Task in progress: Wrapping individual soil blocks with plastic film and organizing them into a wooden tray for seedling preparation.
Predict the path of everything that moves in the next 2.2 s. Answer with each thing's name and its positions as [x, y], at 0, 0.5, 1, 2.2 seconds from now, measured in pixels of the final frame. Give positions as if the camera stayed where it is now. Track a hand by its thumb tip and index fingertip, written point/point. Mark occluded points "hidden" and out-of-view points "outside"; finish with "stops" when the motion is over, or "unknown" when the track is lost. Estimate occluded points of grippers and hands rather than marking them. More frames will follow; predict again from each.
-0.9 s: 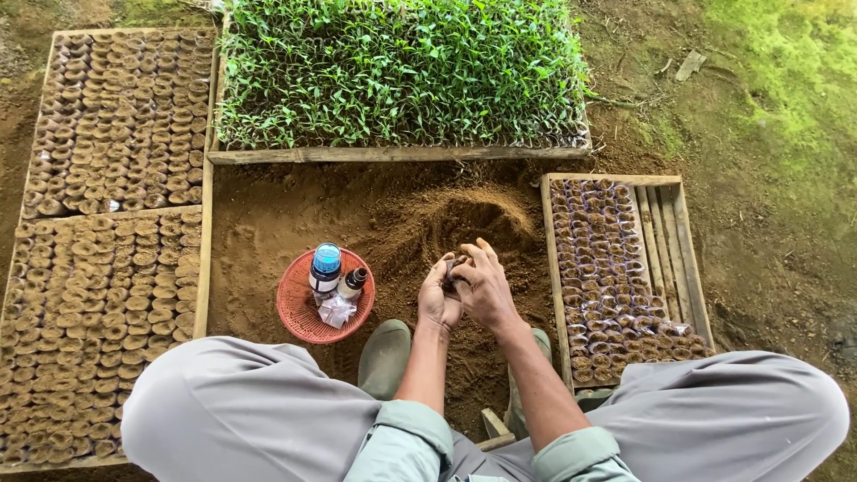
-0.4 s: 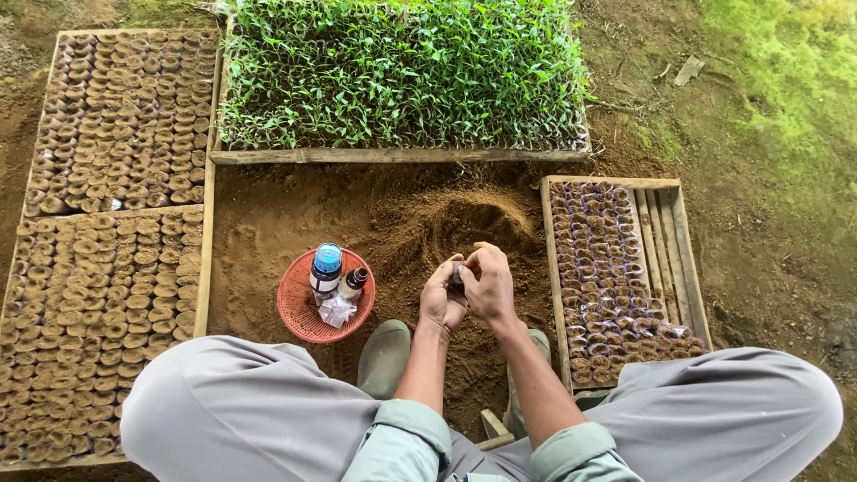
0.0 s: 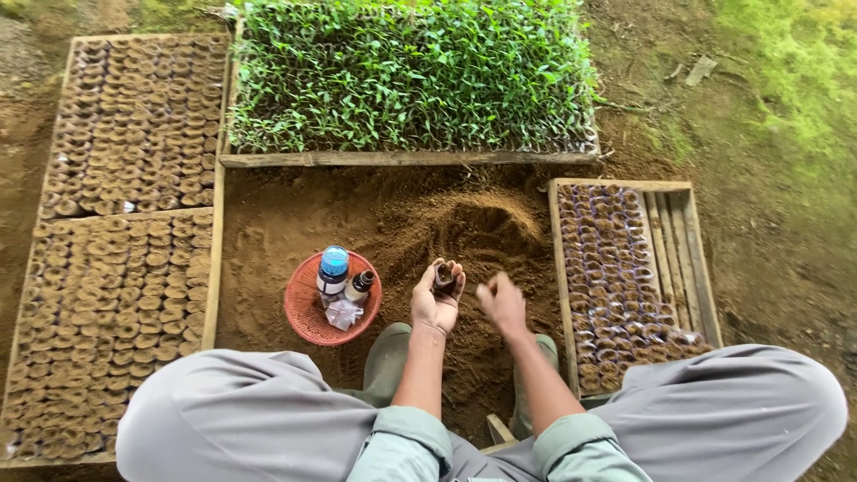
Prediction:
small plastic-wrapped soil block: [445, 277] [432, 276] [455, 274] [483, 282]
left hand: [429, 266]/[440, 260] [417, 266]/[428, 260] [440, 264]/[449, 258] [473, 266]/[482, 255]
right hand: [481, 288]/[486, 291] [446, 317]/[442, 313] [474, 273]/[467, 263] [488, 286]/[491, 284]

